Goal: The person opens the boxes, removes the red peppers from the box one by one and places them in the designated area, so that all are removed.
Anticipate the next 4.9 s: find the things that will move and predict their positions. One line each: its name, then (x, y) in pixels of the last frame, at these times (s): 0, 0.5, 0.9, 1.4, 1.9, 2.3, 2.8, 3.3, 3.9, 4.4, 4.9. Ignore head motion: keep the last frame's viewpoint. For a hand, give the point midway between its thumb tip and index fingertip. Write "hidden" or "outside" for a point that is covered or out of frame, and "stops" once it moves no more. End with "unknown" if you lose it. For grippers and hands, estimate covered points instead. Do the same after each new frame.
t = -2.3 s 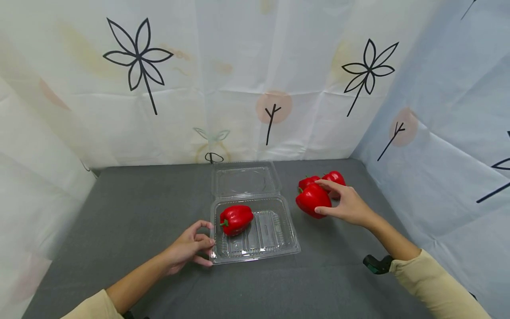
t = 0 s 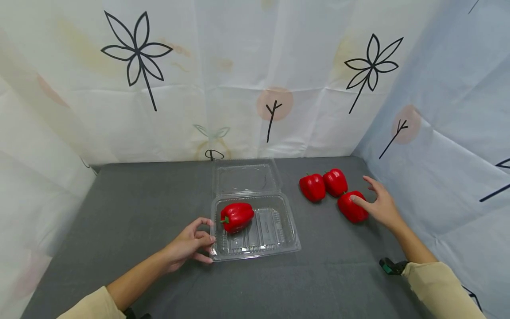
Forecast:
red bell pepper: (237, 216) (237, 216) (237, 216) (237, 216) (237, 216) (237, 217) (235, 220) (241, 220) (264, 209) (285, 203) (305, 204)
right hand: (358, 187) (307, 183) (268, 195) (250, 207) (239, 213) (235, 217) (232, 218) (238, 219) (263, 208) (285, 202) (306, 205)

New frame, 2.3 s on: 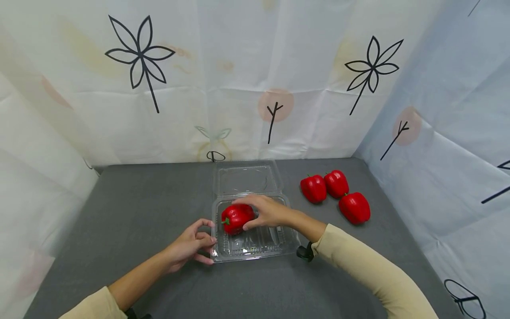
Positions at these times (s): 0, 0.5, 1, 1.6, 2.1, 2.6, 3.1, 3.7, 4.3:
red bell pepper: (237, 218) (236, 220) (242, 221) (265, 210) (286, 204) (305, 205) (320, 211) (328, 216) (329, 216)
right hand: (236, 217) (233, 218) (239, 220) (264, 208) (285, 203) (307, 206) (322, 210) (329, 213) (329, 213)

